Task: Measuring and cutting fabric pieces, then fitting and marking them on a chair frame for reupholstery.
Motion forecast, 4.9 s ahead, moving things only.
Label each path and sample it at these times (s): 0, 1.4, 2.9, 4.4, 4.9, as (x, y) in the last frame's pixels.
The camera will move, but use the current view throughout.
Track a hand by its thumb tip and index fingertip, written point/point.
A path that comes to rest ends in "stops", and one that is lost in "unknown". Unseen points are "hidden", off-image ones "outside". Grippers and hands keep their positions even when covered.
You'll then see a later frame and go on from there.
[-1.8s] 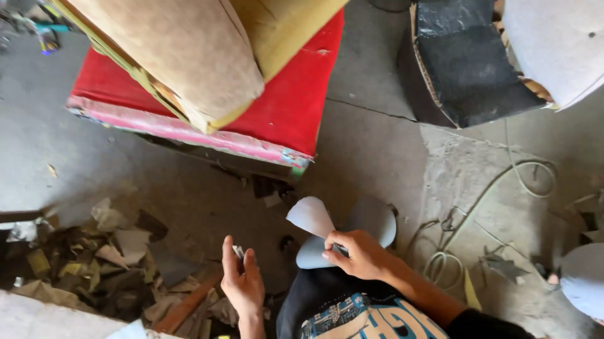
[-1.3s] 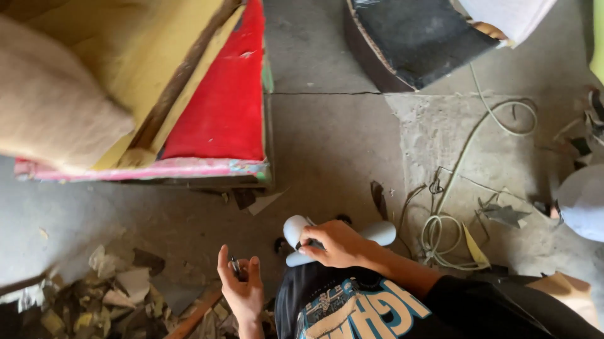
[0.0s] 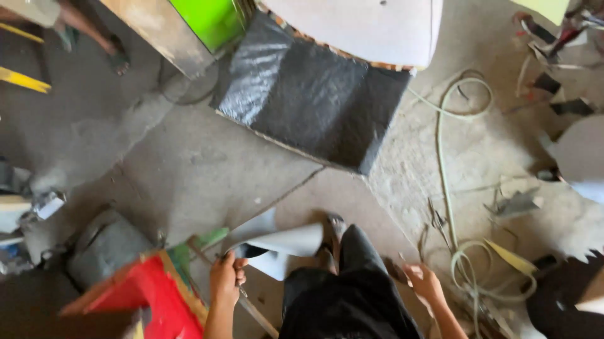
grey fabric panel: (276, 245) (219, 90) (259, 22) (266, 14) (224, 51)
partly upholstered chair: (330, 73) (324, 74) (352, 82) (338, 58) (308, 38)
black marker pen: hidden (207, 104) (237, 26) (236, 35) (201, 75)
left hand: (232, 252)/(237, 256) (210, 104)/(210, 107) (240, 29)/(233, 29) (234, 33)/(233, 30) (199, 70)/(197, 72)
right hand: (405, 266)/(406, 273) (365, 150)/(377, 161) (461, 91)/(486, 96) (456, 87)/(455, 111) (429, 25)/(429, 45)

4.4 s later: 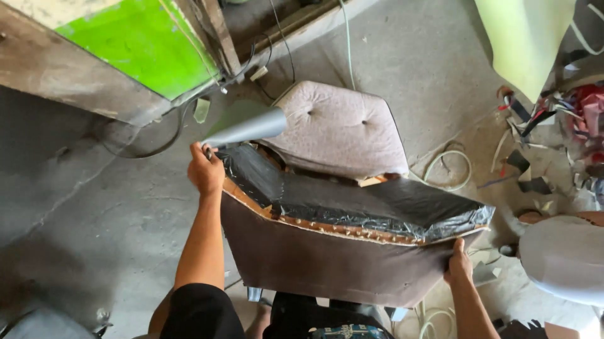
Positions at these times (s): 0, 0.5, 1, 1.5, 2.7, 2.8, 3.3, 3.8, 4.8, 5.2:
grey fabric panel: (250, 125) (190, 168) (188, 166) (168, 193) (479, 184) (444, 178) (382, 190) (563, 40) (350, 200) (354, 198)
partly upholstered chair: (340, 202) (315, 181) (315, 173) (310, 170) (301, 149) stops
black marker pen: (208, 153) (157, 206) (165, 206) (146, 279) (347, 301) (330, 291) outside outside outside outside
left hand: (206, 150)/(204, 147) (154, 200)/(151, 203) (159, 200)/(159, 201) (139, 269)/(137, 277) (370, 303)/(357, 267) (342, 299)/(331, 265) outside outside outside (291, 329)/(282, 329)
right hand: (461, 237)/(454, 250) (440, 161)/(436, 175) (433, 138)/(433, 157) (423, 141)/(434, 149) (583, 155)/(505, 135) (501, 158)/(475, 151) (481, 145)/(484, 136) outside (369, 227)/(365, 203) (392, 202)/(401, 162)

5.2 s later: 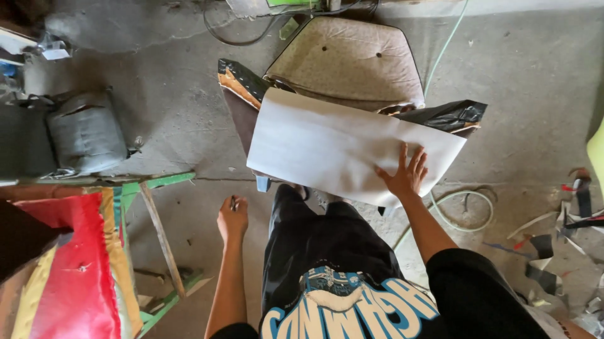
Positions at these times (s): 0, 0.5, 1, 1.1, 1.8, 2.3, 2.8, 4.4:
grey fabric panel: (349, 151) (350, 151) (343, 147) (343, 146) (324, 154) (321, 156) (324, 155) (343, 157)
black marker pen: (233, 202) (245, 162) (255, 125) (257, 120) (211, 131) (213, 113) (204, 115) (211, 106)
left hand: (244, 201)/(239, 199) (271, 121)/(256, 122) (257, 119)/(249, 119) (264, 118)/(255, 119) (221, 130)/(217, 132) (225, 113)/(220, 112) (215, 116)/(211, 119) (221, 105)/(220, 110)
right hand: (376, 170)/(405, 146) (374, 169)/(406, 147) (369, 166)/(400, 145) (368, 166)/(400, 145) (335, 165)/(350, 142) (381, 159)/(402, 148) (456, 150)/(470, 159) (481, 146)/(480, 147)

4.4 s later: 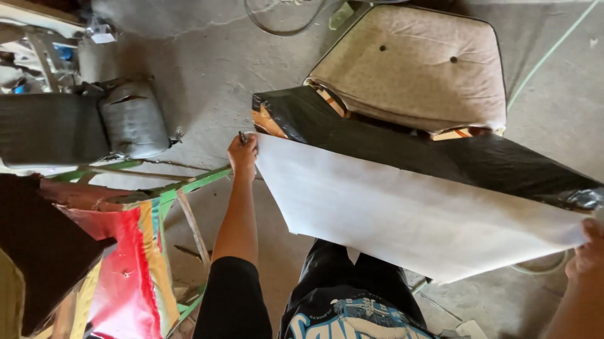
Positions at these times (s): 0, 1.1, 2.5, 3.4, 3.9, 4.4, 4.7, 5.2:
grey fabric panel: (392, 209) (397, 205) (387, 209) (392, 207) (397, 206) (393, 208) (383, 207) (353, 201)
black marker pen: (243, 137) (244, 130) (243, 132) (242, 129) (244, 127) (249, 126) (253, 129) (257, 130)
left hand: (254, 135)/(252, 143) (253, 128)/(255, 126) (251, 134)/(250, 135) (253, 126)/(251, 134) (254, 126)/(253, 118) (261, 126)/(260, 122) (265, 129)/(264, 126) (267, 129)/(267, 132)
right hand: (587, 215)/(585, 213) (590, 220)/(598, 227) (586, 229)/(590, 226) unknown

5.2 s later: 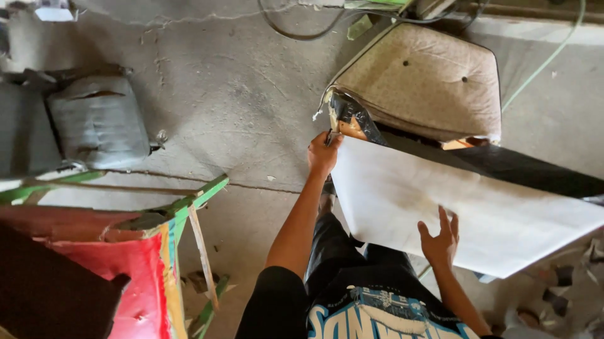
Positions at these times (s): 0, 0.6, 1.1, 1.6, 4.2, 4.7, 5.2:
grey fabric panel: (448, 207) (451, 214) (448, 217) (449, 218) (520, 231) (525, 231) (472, 214)
right hand: (421, 224)/(442, 208) (423, 225)/(440, 209) (423, 226)/(439, 210) (423, 225)/(439, 211) (594, 217)/(596, 213) (597, 217)/(598, 214) (593, 215)/(593, 211)

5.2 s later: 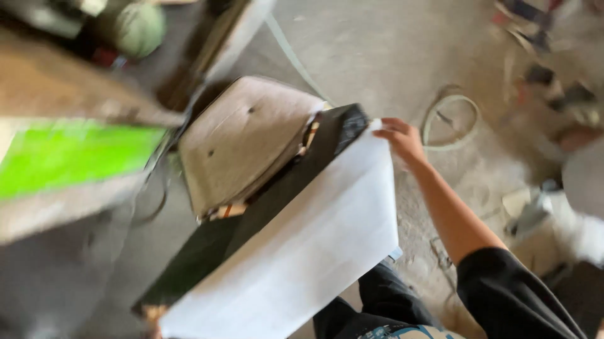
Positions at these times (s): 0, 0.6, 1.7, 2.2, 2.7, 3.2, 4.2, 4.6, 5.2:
grey fabric panel: (302, 243) (288, 255) (259, 284) (281, 258) (291, 251) (290, 260) (299, 252) stops
left hand: outside/(140, 306) (169, 307)/(169, 314) (167, 310)/(160, 314) (163, 316)/(163, 323) (164, 319)/(162, 325) (165, 317)/(163, 324) (167, 316)/(167, 319) stops
right hand: (370, 133)/(377, 120) (372, 169)/(379, 162) (308, 270)/(318, 245) (301, 247)/(286, 234) (292, 275)/(275, 263) (284, 270)/(276, 263) (341, 279)/(348, 275) (341, 278)/(350, 281) (388, 245)/(396, 248)

